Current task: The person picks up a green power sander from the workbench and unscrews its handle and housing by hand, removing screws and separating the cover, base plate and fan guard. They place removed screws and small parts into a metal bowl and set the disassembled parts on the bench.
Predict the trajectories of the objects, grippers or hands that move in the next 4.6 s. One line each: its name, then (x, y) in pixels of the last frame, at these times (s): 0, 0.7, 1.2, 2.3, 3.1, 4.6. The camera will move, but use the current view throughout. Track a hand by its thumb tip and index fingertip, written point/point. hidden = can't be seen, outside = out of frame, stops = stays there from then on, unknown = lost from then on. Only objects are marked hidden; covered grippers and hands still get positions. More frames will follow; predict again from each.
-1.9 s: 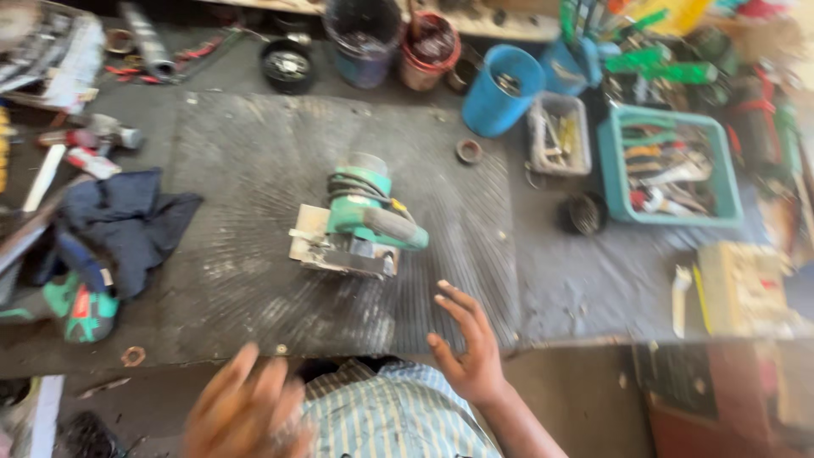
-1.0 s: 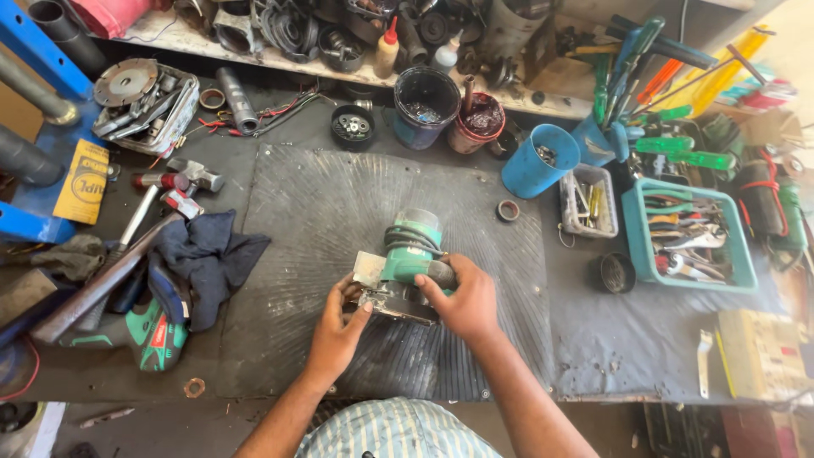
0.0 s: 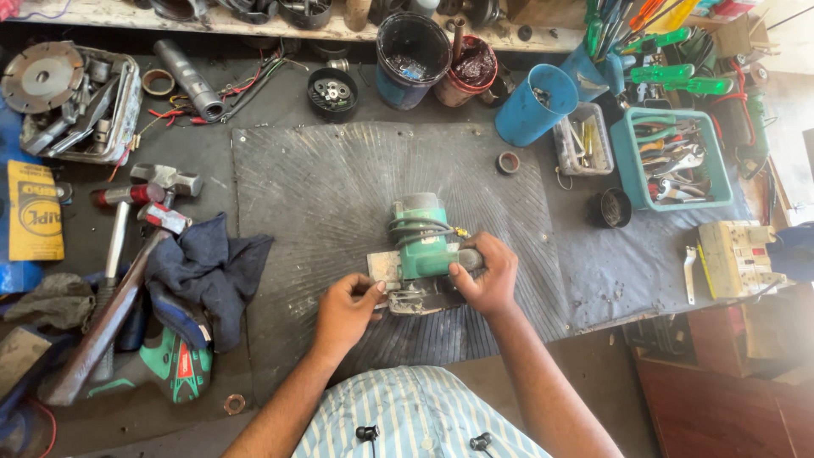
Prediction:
bunch of hammers: (123, 252) (123, 252) (123, 252) (135, 218) (520, 339) (665, 234)
left hand: (394, 266)/(391, 275) (388, 271)/(385, 277) (343, 272)/(327, 269) (159, 271)/(102, 237) (480, 383)/(497, 324) (646, 248)/(655, 226)
right hand: (439, 254)/(462, 245) (444, 256)/(462, 246) (446, 247)/(461, 235) (445, 239)/(461, 218) (533, 344)/(529, 317) (677, 239)/(683, 225)

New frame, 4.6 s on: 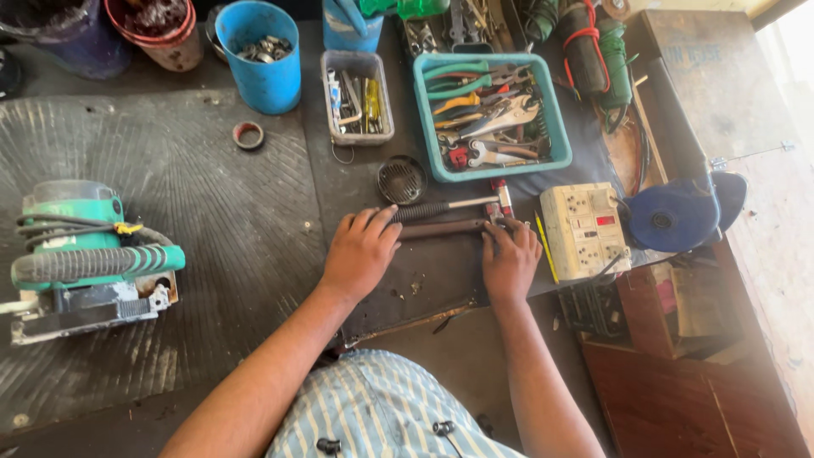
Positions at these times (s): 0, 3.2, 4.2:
bunch of hammers: (445, 219) (451, 238) (457, 230)
left hand: (409, 239)/(410, 211) (436, 251)/(436, 228) (450, 269)/(463, 228)
right hand: (479, 223)/(483, 206) (454, 349)/(447, 322) (439, 285)/(441, 258)

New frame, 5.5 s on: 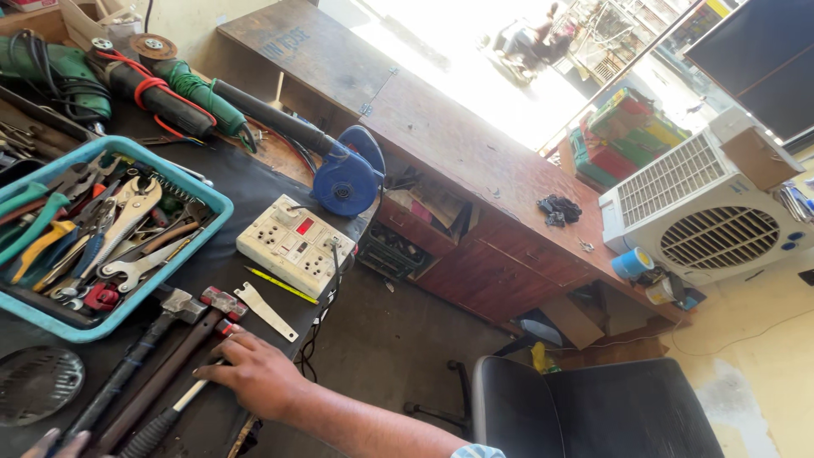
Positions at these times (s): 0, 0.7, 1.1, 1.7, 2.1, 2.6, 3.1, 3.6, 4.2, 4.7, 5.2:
bunch of hammers: (159, 375) (153, 376) (149, 375) (140, 384) stops
left hand: (149, 430)/(113, 377) outside outside outside unknown
right hand: (234, 379)/(191, 372) (202, 408)/(186, 397) (176, 422)/(161, 411) outside unknown

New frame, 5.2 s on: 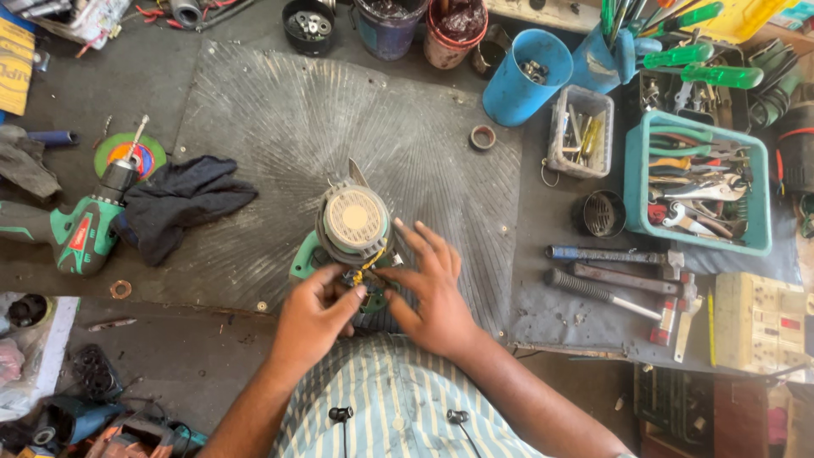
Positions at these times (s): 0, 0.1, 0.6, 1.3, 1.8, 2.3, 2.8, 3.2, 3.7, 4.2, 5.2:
grey power cord with yellow ends: (362, 271) (360, 272) (358, 274) (362, 265) (361, 276) (361, 273) (365, 272) (365, 269) (365, 274) (362, 269) (422, 197)
left hand: (359, 290)/(359, 278) (366, 290)/(367, 285) (343, 289)/(356, 305) (355, 297)/(349, 280) (349, 299)/(357, 295) (343, 285)/(343, 301) (362, 314)/(354, 305) (362, 308)/(351, 279) (363, 310)/(356, 298) (343, 279)/(332, 289) (341, 285)/(329, 296)
right hand: (388, 298)/(380, 273) (380, 308)/(379, 275) (379, 299)/(382, 277) (364, 314)/(362, 290) (361, 305)/(365, 290) (364, 307)/(361, 294) (366, 302)/(362, 289) (369, 308)/(364, 296) (372, 306)/(369, 294) (373, 304)/(365, 289) (471, 221)/(476, 219)

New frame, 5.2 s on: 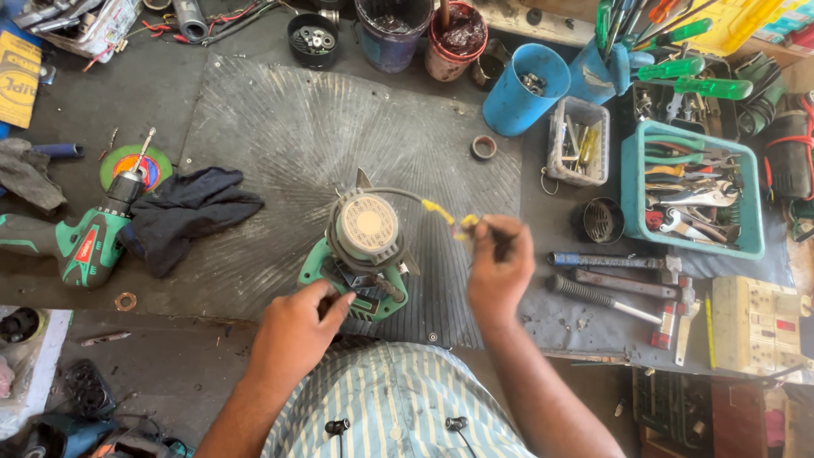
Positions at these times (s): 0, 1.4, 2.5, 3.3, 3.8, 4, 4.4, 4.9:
grey power cord with yellow ends: (430, 206) (392, 208) (399, 271) (345, 276) (364, 238) (389, 221) (366, 216) (379, 227)
left hand: (350, 295)/(337, 306) (331, 235)/(333, 211) (358, 281)/(379, 241) (326, 264)/(349, 266) (342, 255)/(353, 238) (336, 243)/(349, 179) (347, 199)/(356, 182) (344, 212)/(349, 200)
right hand: (478, 229)/(483, 227) (399, 243)/(416, 221) (401, 277)/(426, 253) (361, 310)/(364, 284) (414, 273)/(425, 255) (400, 253)/(405, 239) (379, 242)/(391, 218) (414, 272)/(416, 263)

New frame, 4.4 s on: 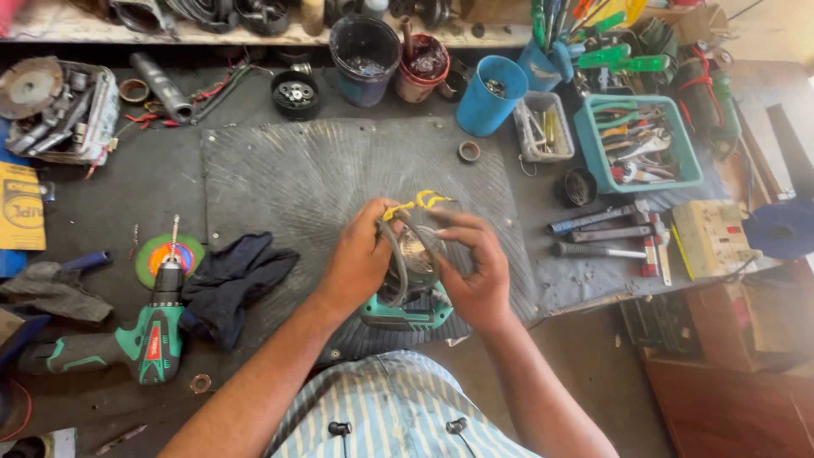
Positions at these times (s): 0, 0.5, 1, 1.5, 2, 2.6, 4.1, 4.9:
green power sander: (407, 280) (407, 280) (407, 280) (407, 280) (403, 272) (357, 257) (345, 269) (345, 269)
green cordless drill: (150, 340) (150, 340) (150, 340) (150, 340) (150, 340) (150, 340) hidden (579, 244)
grey power cord with yellow ends: (410, 235) (421, 240) (445, 279) (534, 257) (497, 236) stops
left hand: (395, 225)/(397, 210) (400, 237)/(402, 226) (416, 272)/(418, 232) (437, 287)/(436, 259) (379, 270)/(364, 255) (317, 289)/(304, 271) unknown
right hand: (433, 253)/(441, 232) (457, 270)/(452, 263) (494, 342)/(477, 251) (536, 250)/(530, 243) (467, 283)/(486, 237) (361, 272)/(375, 212) (445, 314)/(453, 295) (693, 300)/(691, 286)

